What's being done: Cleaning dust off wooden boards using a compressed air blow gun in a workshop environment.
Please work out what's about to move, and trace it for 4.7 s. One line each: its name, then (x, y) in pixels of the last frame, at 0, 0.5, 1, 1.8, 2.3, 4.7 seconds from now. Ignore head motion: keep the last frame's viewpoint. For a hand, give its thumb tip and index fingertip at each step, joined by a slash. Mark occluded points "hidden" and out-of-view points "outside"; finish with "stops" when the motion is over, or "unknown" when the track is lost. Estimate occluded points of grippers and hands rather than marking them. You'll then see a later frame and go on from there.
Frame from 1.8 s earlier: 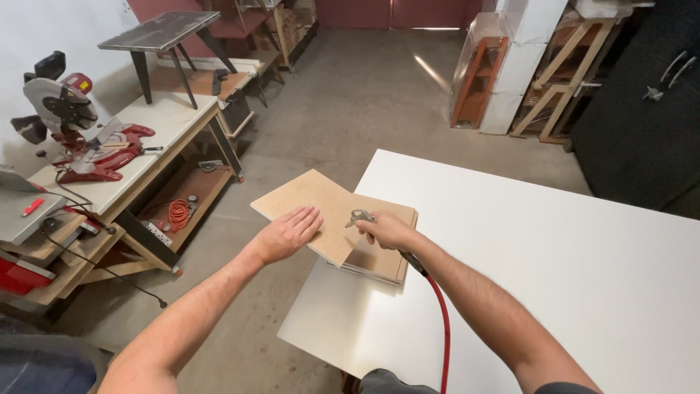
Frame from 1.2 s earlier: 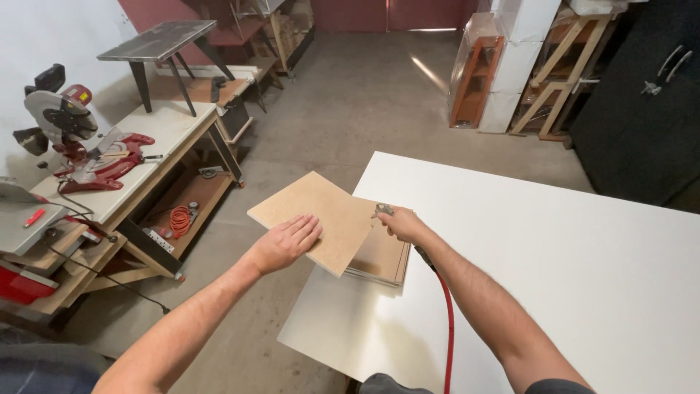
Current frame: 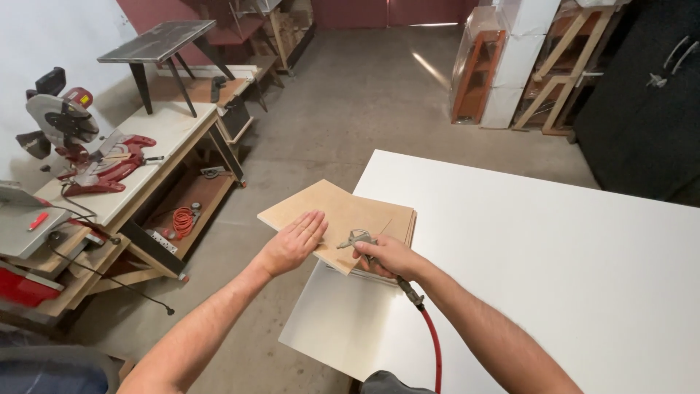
air blow gun with red hose: (361, 240) (383, 239) (413, 276) (462, 328) outside outside
square MDF board: (326, 224) (359, 242) (360, 272) outside outside hidden
left hand: (320, 243)/(329, 224) (331, 251)/(341, 240) (314, 268)/(310, 274) (341, 357)/(340, 350) outside unknown
right hand: (356, 242)/(359, 260) (376, 245)/(386, 261) (411, 279)/(408, 283) (454, 343)/(459, 355) outside outside

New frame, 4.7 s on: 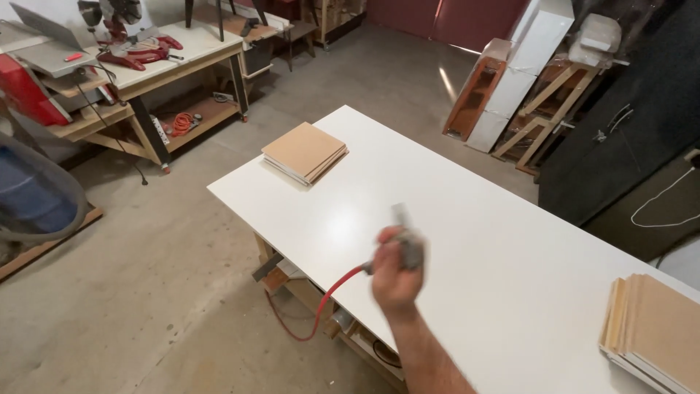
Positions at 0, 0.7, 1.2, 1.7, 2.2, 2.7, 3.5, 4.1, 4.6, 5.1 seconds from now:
air blow gun with red hose: (408, 246) (366, 176) (326, 178) (322, 161) (307, 181) (305, 191) (289, 165) (283, 155) (317, 135) (292, 135)
square MDF board: (303, 150) (303, 150) (303, 150) (303, 150) (308, 155) (291, 147) (287, 151) (275, 115) (268, 111) (267, 118)
right hand: (404, 245)/(397, 245) (360, 177)/(355, 175) (323, 177)/(320, 187) (316, 157)/(321, 170) (303, 178)/(305, 188) (299, 190)/(299, 200) (284, 161)/(289, 173) (281, 148)/(289, 160) (312, 131)/(313, 143) (286, 133)/(288, 144)

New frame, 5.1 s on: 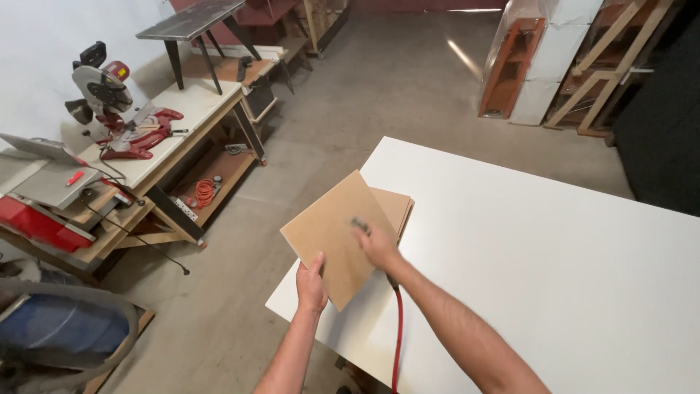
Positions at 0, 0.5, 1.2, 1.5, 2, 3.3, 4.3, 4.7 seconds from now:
air blow gun with red hose: (361, 227) (332, 230) (379, 209) (368, 218) (351, 268) (357, 196) (363, 247) (348, 229)
square MDF board: (339, 238) (326, 244) (310, 240) (308, 226) (308, 209) (317, 231) (316, 197) (290, 196)
left hand: (321, 251)/(320, 248) (316, 257)/(319, 249) (308, 249)/(311, 247) (304, 232)/(307, 229) (295, 218)/(296, 215) (301, 235)/(305, 232) (318, 205)/(322, 199) (300, 207)/(309, 196)
right hand: (354, 228)/(358, 239) (325, 234)/(324, 227) (361, 215)/(367, 224) (360, 214)/(366, 224) (344, 273)/(353, 276) (347, 200)/(358, 206) (352, 251)/(360, 266) (339, 234)/(351, 252)

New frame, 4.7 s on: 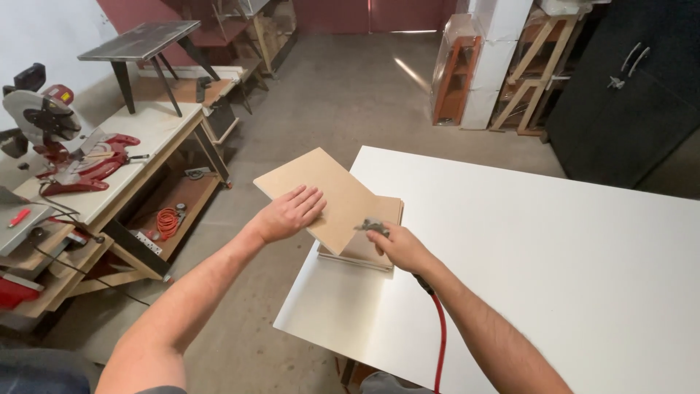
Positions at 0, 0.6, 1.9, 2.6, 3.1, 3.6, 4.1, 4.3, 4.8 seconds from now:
air blow gun with red hose: (374, 228) (350, 211) (367, 230) (372, 228) (351, 210) (337, 192) (367, 188) (374, 199) (392, 211)
square MDF board: (320, 199) (319, 205) (317, 208) (325, 220) (329, 232) (333, 240) (329, 239) (325, 235) (310, 210)
left hand: (316, 213)/(324, 201) (321, 219)/(331, 201) (311, 223)/(320, 206) (314, 235)/(324, 224) (317, 245)/(328, 235) (319, 254)/(330, 243) (313, 253)/(325, 243) (310, 249)/(321, 239) (296, 230)/(305, 221)
right hand: (367, 233)/(379, 249) (344, 214)/(348, 227) (361, 236)/(367, 248) (365, 231)/(370, 242) (347, 214)/(351, 226) (331, 196)/(336, 209) (364, 190)/(368, 202) (367, 202)/(371, 215) (387, 213)/(390, 226)

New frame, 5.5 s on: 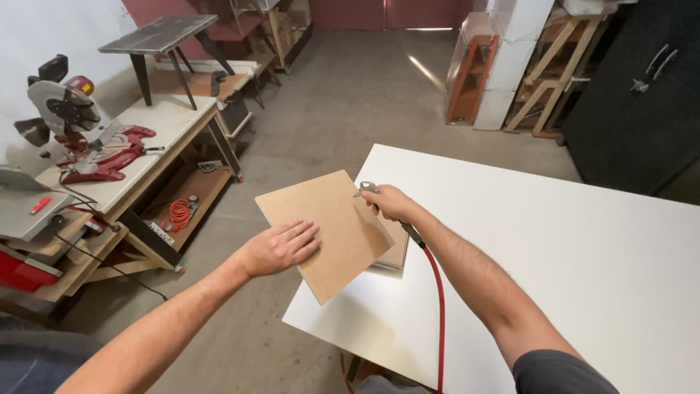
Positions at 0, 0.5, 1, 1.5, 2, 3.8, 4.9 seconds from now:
air blow gun with red hose: (367, 189) (346, 178) (350, 231) (391, 286) (512, 359) outside outside
square MDF board: (325, 233) (332, 242) (317, 217) (313, 210) (333, 306) outside outside
left hand: (309, 250)/(318, 240) (313, 257)/(323, 247) (310, 228)/(320, 215) (298, 232)/(295, 229) (299, 334)/(304, 327) outside outside
right hand: (364, 193)/(369, 205) (342, 182)/(347, 194) (341, 236)/(356, 249) (384, 289)/(384, 296) (499, 364)/(496, 368) outside outside

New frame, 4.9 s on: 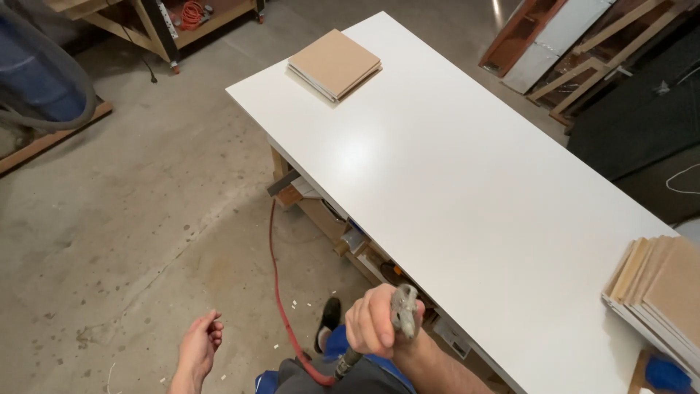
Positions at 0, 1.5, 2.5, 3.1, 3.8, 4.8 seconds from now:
air blow gun with red hose: (404, 312) (338, 102) (345, 107) (329, 96) (329, 51) (303, 19)
square MDF board: (335, 62) (335, 62) (334, 75) (317, 62) (321, 24) (304, 54)
left hand: (212, 311)/(219, 315) (288, 106)/(288, 112) (299, 90)/(295, 91) (303, 88)/(307, 84) (300, 33)/(304, 37) (281, 62)/(285, 64)
right hand: (417, 305)/(386, 343) (333, 97)/(334, 115) (342, 100)/(342, 113) (325, 93)/(319, 106) (322, 45)/(325, 64) (294, 16)/(304, 33)

